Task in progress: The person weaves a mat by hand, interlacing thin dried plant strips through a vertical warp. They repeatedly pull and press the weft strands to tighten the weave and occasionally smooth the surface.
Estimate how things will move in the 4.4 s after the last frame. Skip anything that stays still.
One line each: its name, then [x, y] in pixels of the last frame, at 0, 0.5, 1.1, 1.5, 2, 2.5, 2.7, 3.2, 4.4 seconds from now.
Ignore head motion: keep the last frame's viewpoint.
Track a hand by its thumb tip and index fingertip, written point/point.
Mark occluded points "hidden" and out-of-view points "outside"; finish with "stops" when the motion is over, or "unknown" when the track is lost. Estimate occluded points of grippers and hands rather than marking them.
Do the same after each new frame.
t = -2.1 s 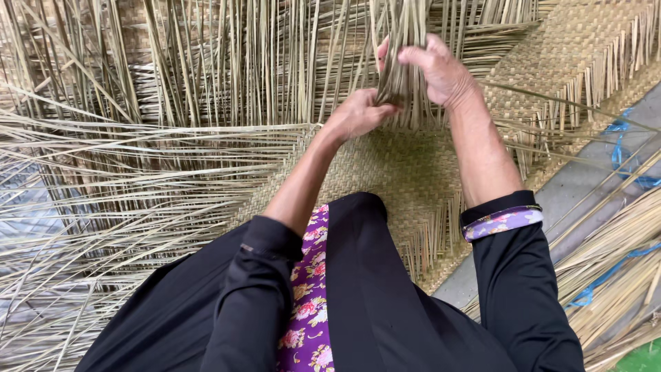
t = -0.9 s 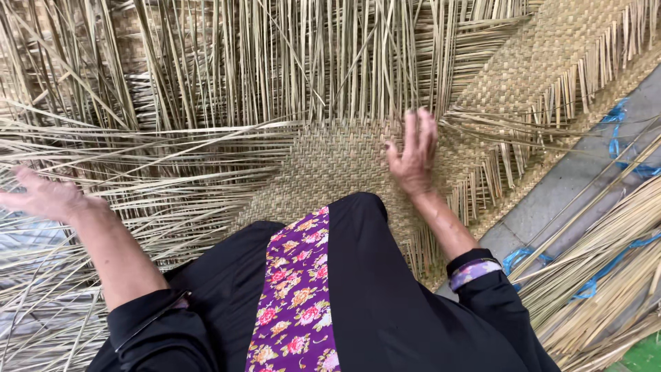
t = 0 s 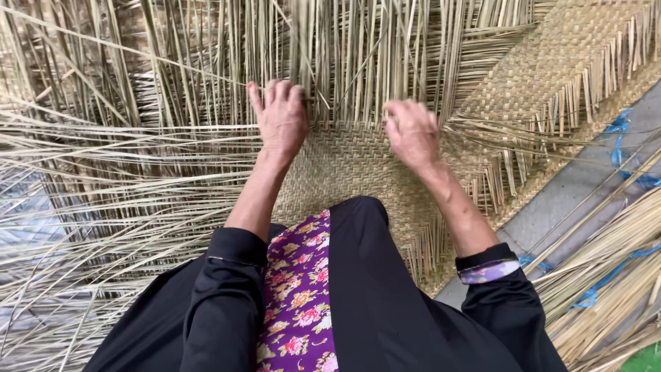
bunch of dried warp strips: [377, 60] [373, 64] [373, 64] [373, 64] [373, 64] [389, 60] stops
long thin dried plant strip: hidden hidden hidden [511, 141] [521, 139] [468, 271] [476, 207] [494, 55] [507, 52]
left hand: [292, 108]/[299, 97] [300, 130]/[308, 127] [309, 115]/[310, 119] [313, 119]/[317, 114] [325, 117]/[323, 117] [325, 118]/[328, 117] [324, 120]/[325, 120] [319, 121]/[330, 117] [332, 119]/[338, 115]
right hand: [390, 117]/[384, 108] [384, 142]/[376, 135] [423, 145]/[421, 138] [452, 129]/[449, 134] [434, 145]/[438, 142] [398, 148]/[404, 152] [421, 120]/[422, 122] [431, 117]/[432, 111] [424, 115]/[429, 119]

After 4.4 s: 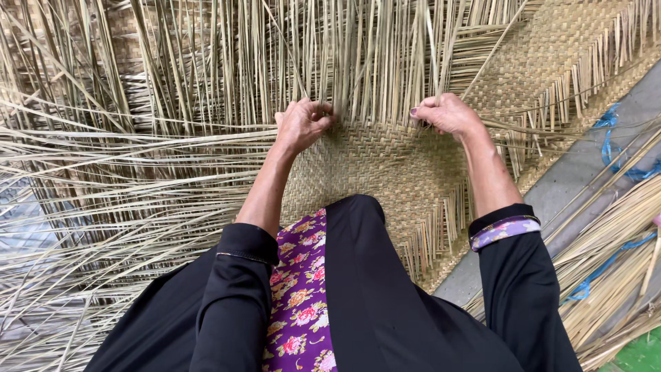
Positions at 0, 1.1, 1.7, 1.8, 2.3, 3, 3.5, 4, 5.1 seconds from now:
left hand: [325, 119]/[331, 115] [327, 116]/[330, 119] [329, 105]/[329, 106] [326, 95]/[329, 95] [348, 113]/[339, 115] [355, 115]/[354, 117] [357, 119]/[352, 123] [365, 109]/[361, 114] [286, 120]/[283, 109]
right hand: [416, 113]/[421, 117] [415, 116]/[416, 116] [394, 106]/[400, 114] [393, 108]/[398, 111] [397, 117]/[392, 119] [390, 116]/[390, 110] [367, 119]/[375, 117] [377, 106]/[384, 99] [420, 41]/[450, 6]

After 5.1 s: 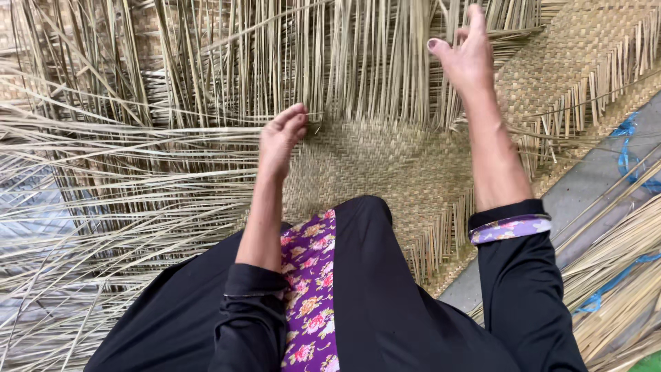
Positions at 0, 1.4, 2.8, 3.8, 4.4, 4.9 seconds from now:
bunch of dried warp strips: [382, 60] [382, 60] [382, 60] [401, 61] stops
left hand: [301, 119]/[298, 109] [106, 131]/[56, 129] [329, 115]/[323, 109] [334, 115]/[331, 118] [335, 125]/[338, 122] [337, 120]/[339, 118]
right hand: [437, 44]/[468, 10] [378, 152]/[389, 120] [434, 139]/[436, 137] [448, 115]/[447, 116] [444, 117]/[437, 117] [439, 119]/[439, 117]

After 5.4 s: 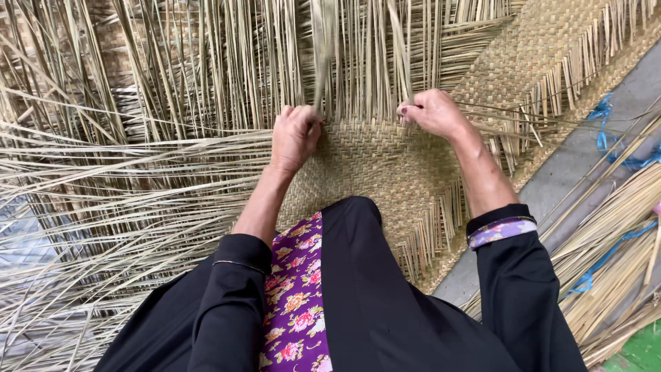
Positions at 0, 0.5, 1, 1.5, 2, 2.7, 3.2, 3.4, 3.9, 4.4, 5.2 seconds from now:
bunch of dried warp strips: [367, 60] [370, 60] [364, 56] [364, 56] [371, 55] [361, 52] [378, 54] [368, 53] [371, 49] [385, 40] [368, 56]
left hand: [316, 128]/[314, 130] [313, 117]/[310, 120] [328, 116]/[324, 117] [326, 123]/[326, 125] [332, 115]/[331, 117] [333, 114]/[337, 108] [350, 109]/[339, 111] [350, 112]/[341, 117] [359, 118]/[355, 117] [362, 80]/[364, 86] [319, 120]/[320, 110]
right hand: [407, 109]/[408, 116] [410, 108]/[414, 117] [406, 114]/[407, 109] [392, 107]/[398, 112] [403, 117]/[398, 108] [382, 110]/[384, 106] [388, 119]/[385, 110] [381, 113]/[378, 115] [376, 108]/[384, 109] [392, 72]/[378, 76] [424, 86]/[418, 77]

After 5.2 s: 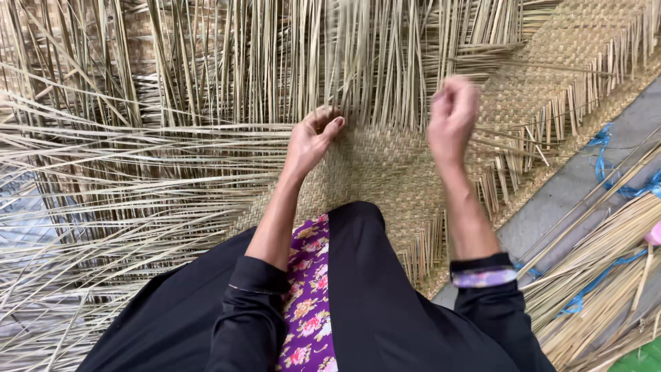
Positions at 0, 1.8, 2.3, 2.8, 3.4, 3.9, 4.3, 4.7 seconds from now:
left hand: [340, 123]/[341, 114] [306, 131]/[312, 106] [314, 123]/[326, 122] [315, 123]/[322, 118] [314, 123]/[323, 122] [322, 116]/[319, 115] [321, 120]/[326, 116] [329, 118]/[320, 125]
right hand: [445, 98]/[441, 89] [454, 139]/[450, 145] [426, 153]/[426, 149] [439, 115]/[434, 117] [432, 121]/[433, 122] [431, 123]/[427, 125] [424, 117]/[425, 120] [425, 121]/[423, 123]

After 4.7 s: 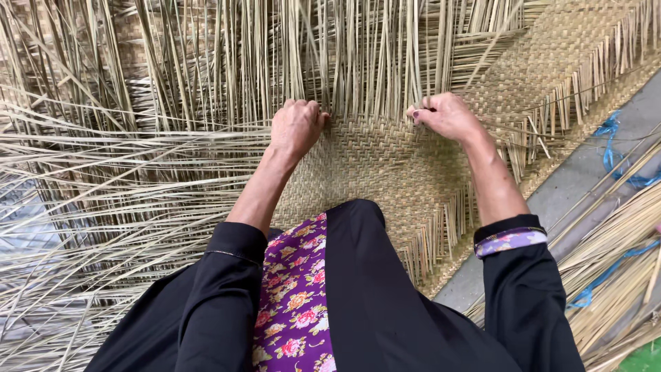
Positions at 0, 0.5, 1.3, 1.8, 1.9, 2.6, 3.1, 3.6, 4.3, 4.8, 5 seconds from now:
bunch of dried warp strips: [372, 60] [376, 60] [376, 59] [377, 57] [374, 57] [384, 55] [372, 52] [388, 51] [387, 49] [359, 47] [361, 42]
left hand: [321, 115]/[313, 121] [322, 115]/[321, 113] [333, 113]/[331, 117] [334, 114]/[332, 115] [332, 114]/[332, 116] [349, 114]/[347, 113] [355, 120]/[354, 120] [367, 109]/[362, 113] [368, 93]/[368, 91] [329, 110]/[337, 91] [337, 89]/[344, 83]
right hand: [419, 115]/[418, 117] [416, 114]/[417, 111] [402, 110]/[410, 105] [399, 113]/[397, 118] [393, 109]/[395, 117] [391, 118]/[389, 114] [374, 107]/[380, 108] [387, 109]/[392, 96] [407, 19]/[416, 17] [382, 136]/[394, 108] [382, 137]/[395, 108]

